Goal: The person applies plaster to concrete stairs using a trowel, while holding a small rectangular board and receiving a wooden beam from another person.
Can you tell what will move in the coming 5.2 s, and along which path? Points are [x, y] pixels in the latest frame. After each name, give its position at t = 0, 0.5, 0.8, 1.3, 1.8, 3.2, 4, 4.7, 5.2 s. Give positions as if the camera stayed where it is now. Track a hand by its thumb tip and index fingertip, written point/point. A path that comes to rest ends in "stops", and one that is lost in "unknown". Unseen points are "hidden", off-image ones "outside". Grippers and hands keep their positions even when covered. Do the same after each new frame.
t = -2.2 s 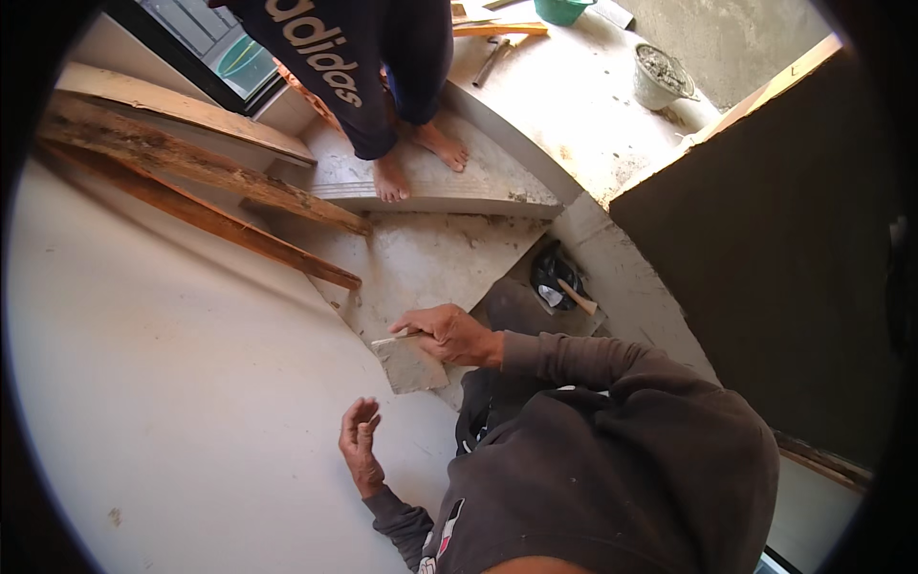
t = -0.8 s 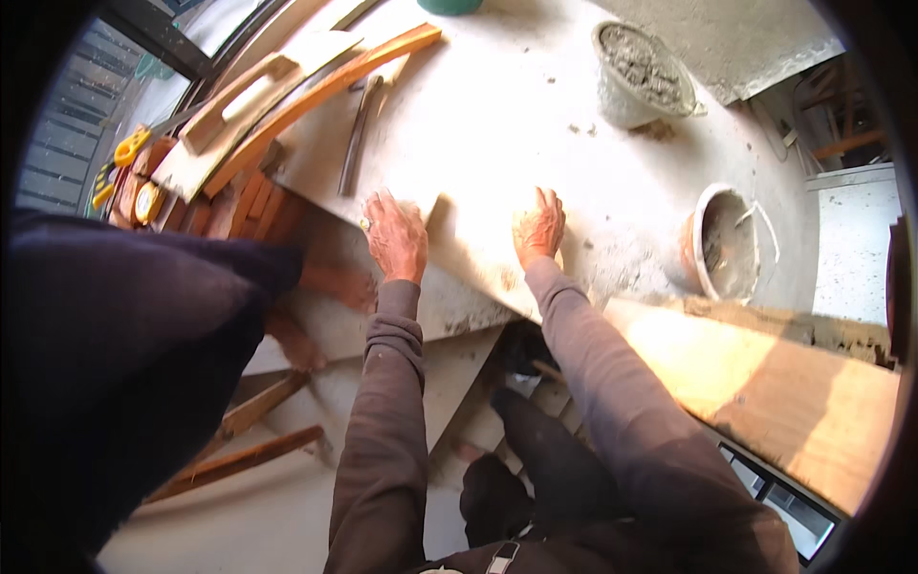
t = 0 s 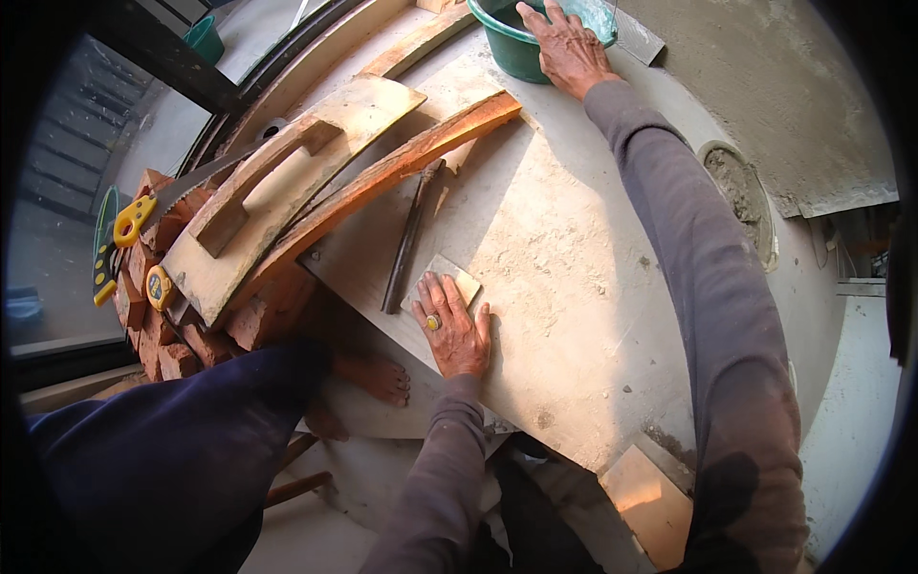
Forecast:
small square tile piece: [448, 286] [451, 285] [448, 284] [448, 281] [444, 284] [385, 562] outside outside outside
pointed trowel with wooden handle: hidden [565, 27] [594, 9] [642, 90] [610, 391] [589, 556] [577, 490] [553, 476] [556, 477]
left hand: [485, 306]/[444, 277] [494, 308]/[450, 278] [489, 306]/[447, 275] [482, 299]/[449, 273] [468, 298]/[424, 272] [389, 564]/[375, 550] outside outside outside
right hand: [553, 41]/[530, 6] [576, 18]/[581, 6] [643, 9]/outside [683, 169]/[670, 162] [601, 476]/[578, 439] outside [593, 505]/[593, 494] [581, 483]/[576, 474] [582, 483]/[582, 473]

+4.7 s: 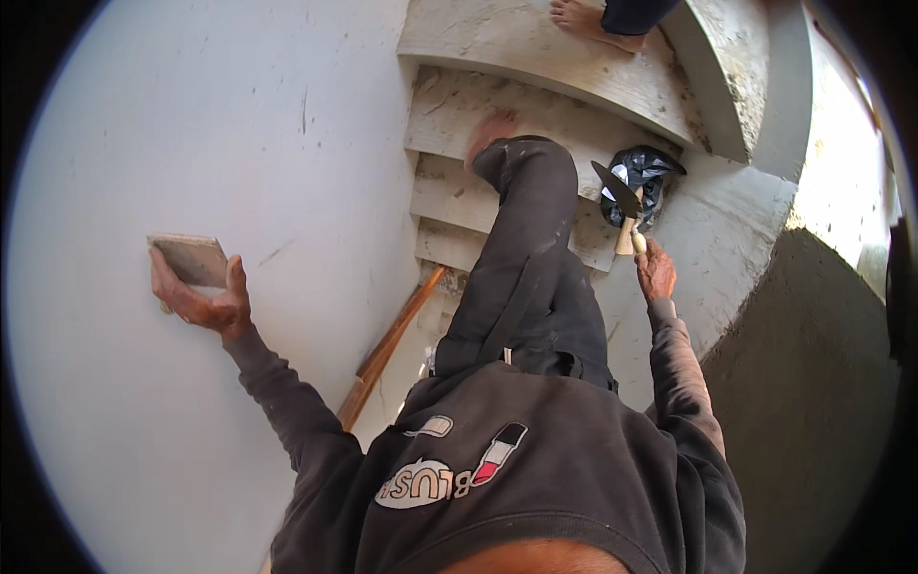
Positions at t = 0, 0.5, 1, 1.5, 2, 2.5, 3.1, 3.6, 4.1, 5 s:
small square tile piece: [191, 260] [191, 272] [196, 285] [347, 247] [413, 344] [415, 340] [421, 356] [427, 360] [437, 364] [445, 365]
pointed trowel with wooden handle: [630, 212] [620, 220] [582, 192] [599, 149] [606, 144] [557, 141] [531, 118] [501, 106] [474, 81] [456, 144]
left hand: [239, 249]/[155, 251] [245, 264]/[153, 268] [250, 281]/[157, 283] [373, 271]/[324, 228] [419, 351]/[409, 346] [420, 346]/[417, 347] [422, 355]/[423, 359] [428, 361]/[429, 364] [438, 366]/[439, 370] [445, 365]/[447, 369]
right hand: [640, 253]/[641, 241] [633, 256]/[639, 250] [606, 221]/[611, 211] [606, 184]/[612, 172] [595, 174]/[606, 164] [553, 176]/[561, 155] [546, 152]/[542, 127] [524, 134]/[516, 111] [494, 109]/[485, 90] [492, 160]/[471, 143]

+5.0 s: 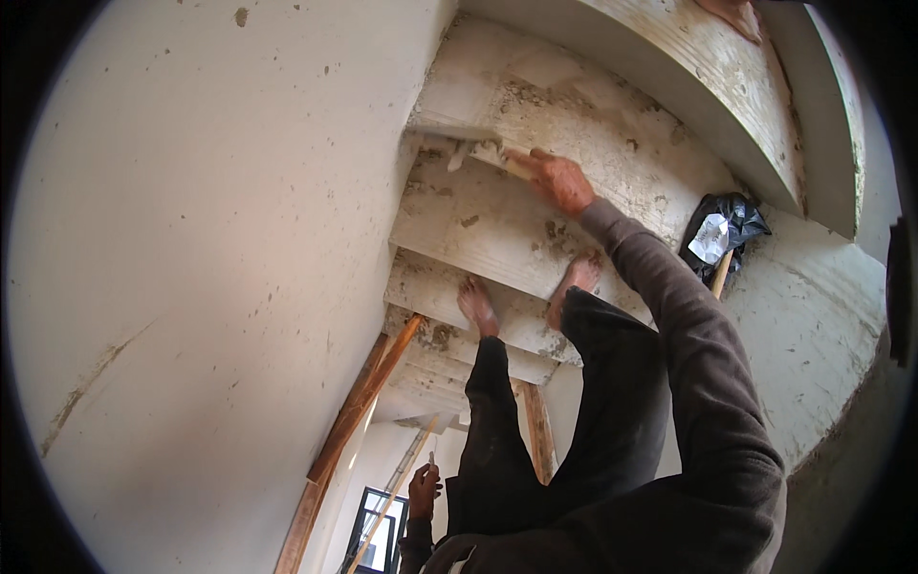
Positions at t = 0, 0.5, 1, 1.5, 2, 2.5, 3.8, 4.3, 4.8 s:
small square tile piece: [432, 464] [423, 463] [410, 454] [402, 447] [406, 448] [408, 448] [416, 450] [420, 454] [424, 453]
pointed trowel with wooden handle: [485, 145] [592, 113] [595, 170] [663, 176] [644, 157] [650, 154] [597, 153] [600, 93] [560, 112]
left hand: [434, 467]/[432, 465] [424, 466]/[424, 466] [411, 457]/[412, 456] [402, 448]/[403, 448] [406, 451]/[408, 450] [408, 452]/[409, 451] [417, 453]/[418, 453] [419, 456]/[420, 455] [425, 459]/[425, 458]
right hand: [537, 179]/[511, 147] [606, 168]/[603, 130] [597, 227]/[605, 188] [637, 223]/[659, 193] [624, 204]/[642, 173] [642, 207]/[652, 172] [627, 208]/[617, 171] [622, 151]/[613, 114] [596, 165]/[581, 128]

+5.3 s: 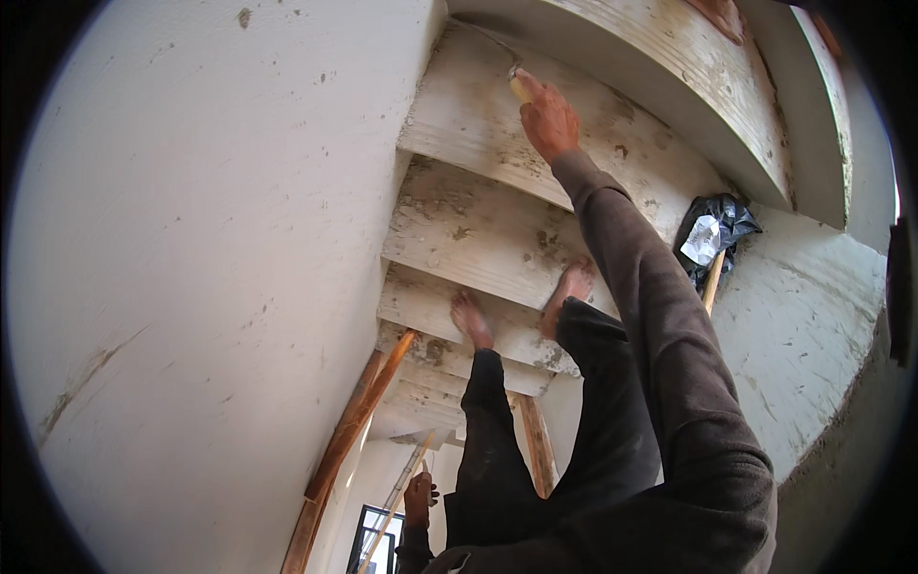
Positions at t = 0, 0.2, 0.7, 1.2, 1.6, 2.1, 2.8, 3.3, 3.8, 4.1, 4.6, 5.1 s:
small square tile piece: [426, 469] [430, 471] [430, 469] [430, 465] [429, 465] [424, 465] [421, 468] [423, 463] [407, 469] [405, 469] [411, 464] [414, 462]
pointed trowel with wooden handle: [506, 56] [500, 58] [493, 86] [482, 169] [473, 142] [555, 110] [525, 118] [601, 150] [654, 138] [646, 138] [562, 206] [568, 154]
left hand: [426, 475]/[428, 474] [429, 477]/[431, 474] [430, 476]/[432, 474] [431, 471]/[432, 470] [429, 471]/[431, 470] [425, 472]/[426, 470] [421, 472]/[424, 472] [421, 468]/[422, 466] [407, 471]/[407, 472] [406, 472]/[405, 472] [413, 464]/[411, 464] [415, 464]/[414, 465]
right hand: [532, 106]/[519, 74] [523, 108]/[508, 77] [528, 128]/[512, 96] [530, 209]/[504, 177] [521, 189]/[494, 160] [581, 164]/[569, 129] [558, 165]/[541, 131] [619, 205]/[618, 170] [666, 191]/[667, 161] [659, 191]/[659, 159] [592, 253]/[583, 220] [595, 208]/[589, 173]

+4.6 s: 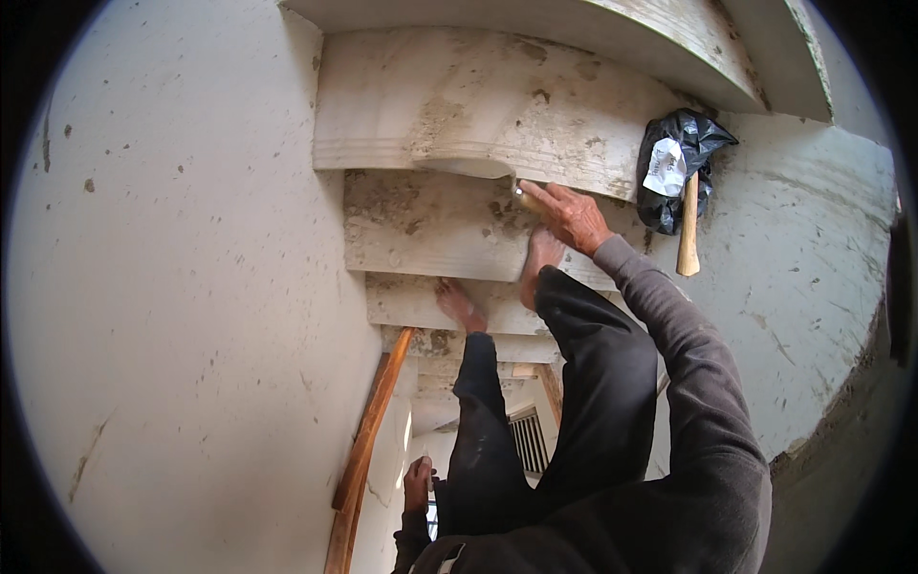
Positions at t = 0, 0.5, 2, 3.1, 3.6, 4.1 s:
small square tile piece: [426, 459] [429, 457] [423, 450] [385, 417] [376, 429] [416, 443]
pointed trowel with wooden handle: [499, 174] [489, 118] [550, 130] [563, 204] [557, 216] [605, 128]
left hand: [426, 460]/[428, 459] [428, 460]/[431, 460] [422, 454]/[425, 452] [381, 420]/[384, 418] [375, 429]/[378, 424] [416, 446]/[416, 441]
right hand: [546, 214]/[523, 182] [537, 166]/[516, 131] [580, 190]/[575, 152] [543, 252]/[546, 252] [534, 254]/[535, 256] [617, 184]/[621, 162]

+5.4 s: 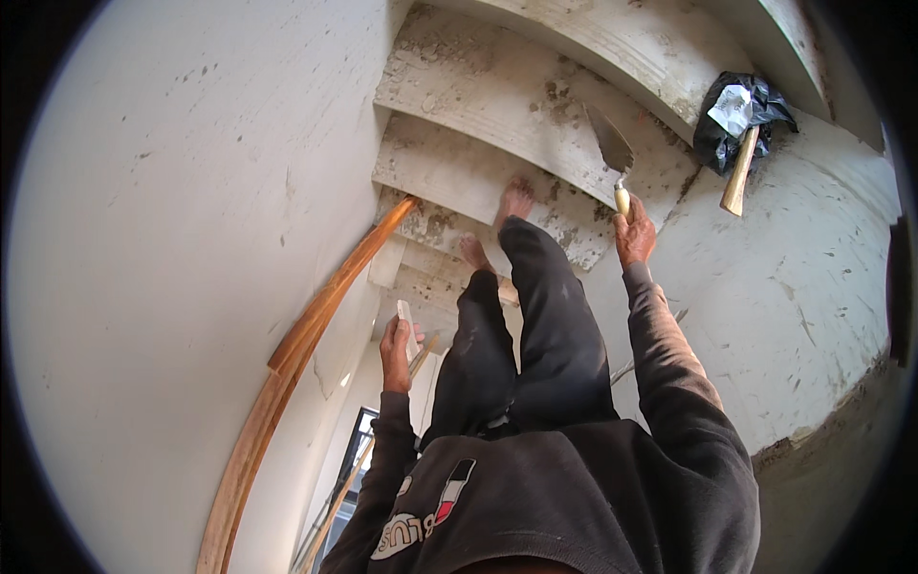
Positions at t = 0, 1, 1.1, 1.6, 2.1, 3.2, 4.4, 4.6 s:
small square tile piece: [407, 329] [442, 327] [436, 331] [429, 349] [434, 352] [444, 356] stops
pointed trowel with wooden handle: [617, 162] [596, 110] [564, 117] [561, 74] [534, 49] [463, 26] stops
left hand: [402, 323]/[408, 315] [421, 324]/[451, 315] [415, 328]/[443, 316] [409, 346]/[434, 338] [415, 350]/[438, 342] [426, 352]/[447, 346] stops
right hand: [620, 217]/[629, 195] [599, 157]/[603, 130] [576, 166]/[576, 137] [575, 120]/[572, 91] [556, 95]/[548, 66] [489, 64]/[480, 40] [497, 65]/[485, 37] [493, 60]/[476, 38]

